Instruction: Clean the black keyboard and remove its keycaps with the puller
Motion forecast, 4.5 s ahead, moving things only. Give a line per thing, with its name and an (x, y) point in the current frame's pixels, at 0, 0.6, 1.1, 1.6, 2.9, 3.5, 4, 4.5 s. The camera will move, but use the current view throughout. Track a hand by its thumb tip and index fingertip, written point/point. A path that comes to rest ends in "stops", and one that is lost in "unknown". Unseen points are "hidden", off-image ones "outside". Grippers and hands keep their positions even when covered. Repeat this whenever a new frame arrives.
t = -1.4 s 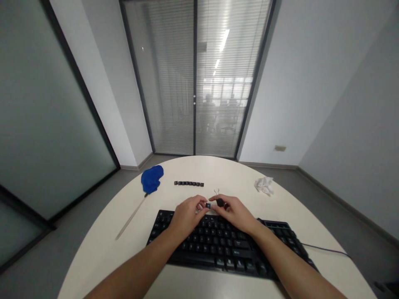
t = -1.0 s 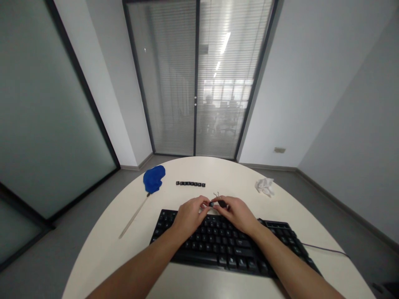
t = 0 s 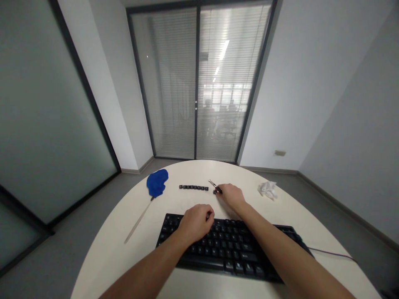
black binder clip used as keycap puller: (218, 189) (212, 186) (210, 185) (209, 185) (233, 206) (238, 210) (238, 207) (238, 213)
black keycap: (214, 192) (209, 189) stops
left hand: (212, 215)/(213, 218) (211, 215)/(213, 218) (212, 215)/(212, 218) (211, 215)/(213, 218) (217, 221)/(218, 221) (218, 221)/(219, 221) (218, 220)/(219, 221) (221, 221)/(220, 218)
right hand: (219, 193)/(219, 191) (214, 190)/(214, 190) (212, 189)/(212, 190) (212, 189)/(212, 189) (226, 211)/(222, 209) (230, 215)/(231, 223) (231, 209)/(229, 218) (230, 216)/(223, 212)

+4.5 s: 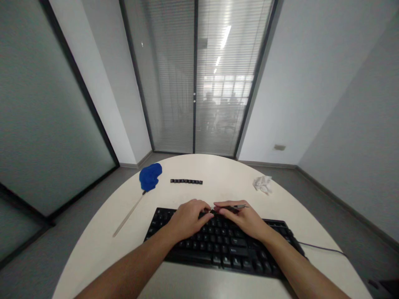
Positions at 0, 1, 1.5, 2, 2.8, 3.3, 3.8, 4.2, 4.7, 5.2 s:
black binder clip used as keycap puller: (229, 208) (225, 214) (227, 214) (228, 221) (218, 190) (210, 185) (210, 184) (211, 184) (236, 196) (236, 202)
black keycap: hidden hidden (211, 209) (211, 210) (214, 191) (206, 184) stops
right hand: (220, 210)/(213, 206) (218, 215)/(207, 208) (218, 211)/(212, 210) (217, 213)/(211, 211) (219, 192)/(215, 191) (209, 184)/(207, 183) (207, 184)/(206, 181) (206, 181)/(207, 178) (219, 196)/(225, 200) (222, 206)/(227, 211)

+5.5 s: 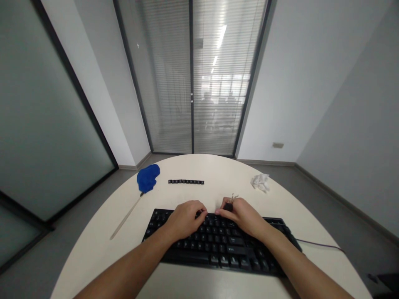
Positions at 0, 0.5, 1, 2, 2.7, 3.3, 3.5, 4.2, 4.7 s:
black binder clip used as keycap puller: (229, 206) (231, 203) (232, 197) (223, 202) (226, 204) (222, 213) (223, 207) (219, 186) (210, 180)
black keycap: hidden hidden hidden hidden (207, 209) (208, 210) (212, 206) (214, 188) (208, 183)
right hand: (217, 210)/(221, 215) (223, 207)/(223, 213) (223, 198)/(223, 209) (214, 203)/(209, 203) (219, 202)/(212, 201) (216, 214)/(208, 206) (219, 209)/(214, 204) (218, 189)/(217, 188) (211, 184)/(210, 182)

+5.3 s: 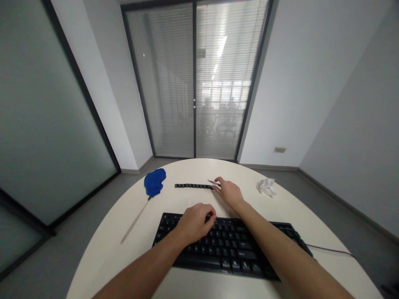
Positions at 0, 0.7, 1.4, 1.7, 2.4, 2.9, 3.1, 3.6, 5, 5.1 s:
black binder clip used as keycap puller: (217, 184) (248, 203) (245, 207) (244, 204) (237, 210) (235, 209) (235, 208) (235, 209) (234, 200) (232, 197)
left hand: (214, 217)/(215, 218) (214, 217)/(215, 219) (215, 217)/(215, 220) (215, 217)/(215, 220) (220, 223)/(218, 218) (220, 225)/(222, 221) (221, 227)/(227, 224) (223, 227)/(225, 225) (215, 218)/(219, 215) (215, 218)/(219, 215)
right hand: (215, 185)/(217, 182) (237, 200)/(240, 212) (239, 211)/(236, 214) (238, 208)/(239, 218) (229, 213)/(224, 219) (228, 213)/(223, 216) (228, 213)/(222, 210) (228, 213)/(223, 210) (232, 203)/(233, 203) (230, 201)/(231, 200)

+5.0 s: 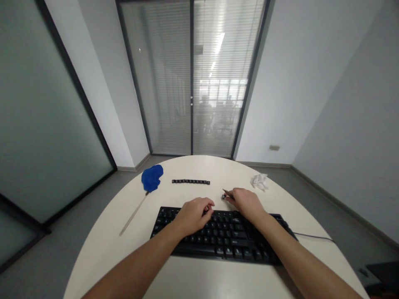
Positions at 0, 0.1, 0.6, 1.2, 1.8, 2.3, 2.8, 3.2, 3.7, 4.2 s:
black binder clip used as keycap puller: (229, 194) (227, 191) (217, 183) (213, 182) (233, 178) (243, 194) (244, 197) (244, 202) (243, 197) (232, 199)
black keycap: (223, 197) (222, 195) (215, 185) stops
right hand: (227, 197)/(228, 197) (225, 195)/(226, 194) (218, 185)/(220, 185) (216, 183)/(215, 183) (226, 180)/(228, 186) (236, 198)/(240, 205) (236, 202)/(238, 206) (234, 206)/(236, 210) (237, 201)/(239, 211) (223, 201)/(219, 203)

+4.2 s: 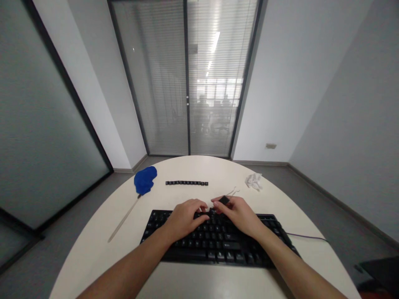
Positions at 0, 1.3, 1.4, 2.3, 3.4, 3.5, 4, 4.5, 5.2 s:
black binder clip used as keycap puller: (224, 200) (219, 203) (220, 204) (225, 204) (216, 183) (215, 183) (220, 177) (244, 197) (239, 202)
black keycap: hidden hidden hidden (212, 203) (210, 184) stops
left hand: (207, 217)/(207, 210) (210, 222)/(213, 218) (209, 219)/(212, 215) (207, 218)/(204, 209) (206, 217)/(204, 211) (206, 216)/(204, 213) (203, 215)/(203, 216) stops
right hand: (214, 203)/(211, 204) (210, 205)/(207, 209) (211, 204)/(208, 207) (217, 204)/(213, 202) (214, 185)/(213, 183) (213, 184)/(213, 183) (215, 179)/(218, 177) (236, 198)/(239, 208) (234, 206)/(238, 215)

